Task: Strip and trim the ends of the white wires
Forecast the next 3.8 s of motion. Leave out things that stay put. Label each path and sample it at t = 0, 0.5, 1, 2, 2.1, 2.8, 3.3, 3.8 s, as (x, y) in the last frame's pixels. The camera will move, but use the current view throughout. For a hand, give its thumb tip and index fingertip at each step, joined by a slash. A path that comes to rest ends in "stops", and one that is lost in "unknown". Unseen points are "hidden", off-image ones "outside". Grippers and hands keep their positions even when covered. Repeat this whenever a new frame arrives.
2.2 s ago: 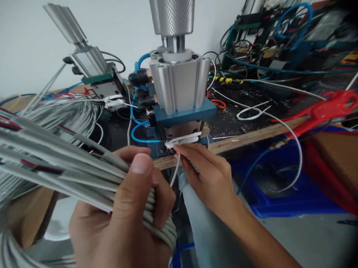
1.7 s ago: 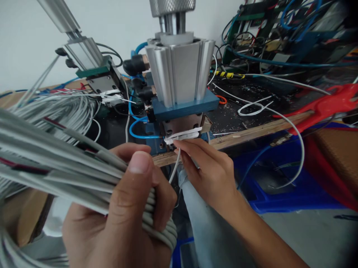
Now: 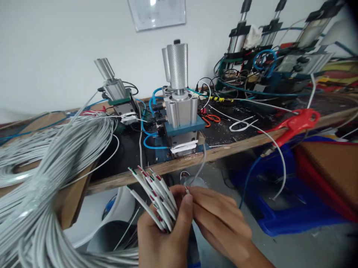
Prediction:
bundle of white wires: (161, 205) (164, 223) (184, 207) (163, 218) (166, 219) (174, 221) (168, 232) outside
single white wire: (187, 191) (195, 213) hidden hidden hidden hidden hidden hidden
single white wire: hidden hidden hidden (198, 222) (197, 221) (204, 227) (200, 237) outside
left hand: (195, 190)/(187, 191) (198, 212)/(190, 210) (202, 216)/(196, 217) (195, 213)/(194, 218) (195, 215)/(197, 221) (204, 221)/(204, 239) (203, 232)/(200, 245) outside

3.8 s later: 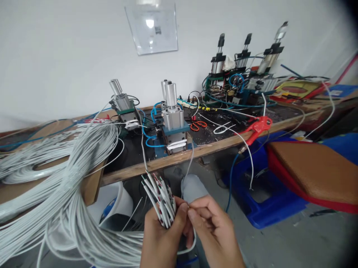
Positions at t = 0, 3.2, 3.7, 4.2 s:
bundle of white wires: (163, 203) (153, 167) (154, 185) (157, 183)
single white wire: (190, 210) (180, 162) (179, 186) (180, 185)
left hand: (191, 198)/(189, 212) (172, 158)/(171, 163) (184, 176)/(177, 180) (181, 177)/(177, 179)
right hand: (190, 209)/(187, 219) (179, 160)/(173, 156) (185, 192)/(170, 190) (184, 194)/(173, 190)

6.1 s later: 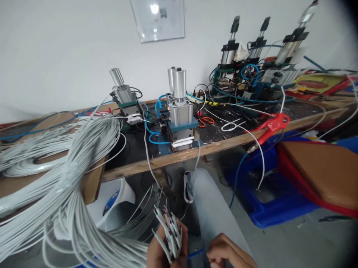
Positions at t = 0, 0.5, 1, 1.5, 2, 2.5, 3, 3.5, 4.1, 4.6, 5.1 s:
bundle of white wires: hidden (174, 196) (166, 184) (158, 172) (169, 178) (173, 181) (172, 179) (170, 181) (172, 177) (146, 158) (150, 151)
single white wire: hidden hidden (188, 181) (196, 176) (190, 181) (191, 186) (193, 186) (189, 185) (192, 186) (187, 162) (182, 157)

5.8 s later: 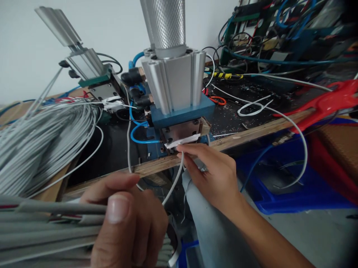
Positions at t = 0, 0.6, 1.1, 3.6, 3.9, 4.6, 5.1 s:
bundle of white wires: hidden (132, 207) (142, 237) hidden (169, 247) (166, 246) (167, 244)
single white wire: (180, 168) (191, 191) (191, 235) hidden hidden hidden hidden
single white wire: hidden hidden hidden (206, 248) (206, 252) (209, 267) outside
left hand: (127, 177)/(130, 184) (172, 186)/(169, 180) (191, 220)/(186, 221) unknown
right hand: (186, 155)/(175, 151) (193, 189)/(181, 187) (195, 247)/(182, 250) (201, 251)/outside (210, 254)/outside (205, 243)/(192, 263) (204, 240)/(195, 262)

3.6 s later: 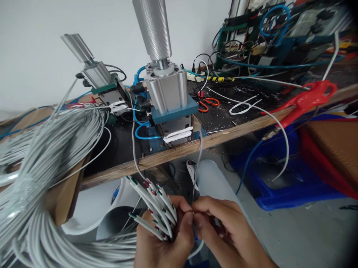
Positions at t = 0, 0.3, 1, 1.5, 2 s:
single white wire: (195, 214) (196, 218) (197, 226) stops
right hand: (191, 215)/(191, 231) (199, 220)/(198, 233) (194, 208)/(185, 228) (193, 206)/(188, 228) (193, 205)/(187, 226)

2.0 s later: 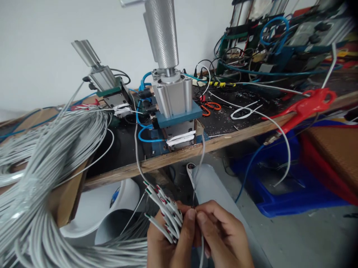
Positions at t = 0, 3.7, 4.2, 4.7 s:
bundle of white wires: (169, 216) hidden (162, 202) (172, 199)
single white wire: (201, 232) (191, 209) (186, 226) hidden
right hand: (197, 208)/(190, 230) (194, 211)/(181, 211) (207, 202)/(194, 191) (183, 208)/(180, 215)

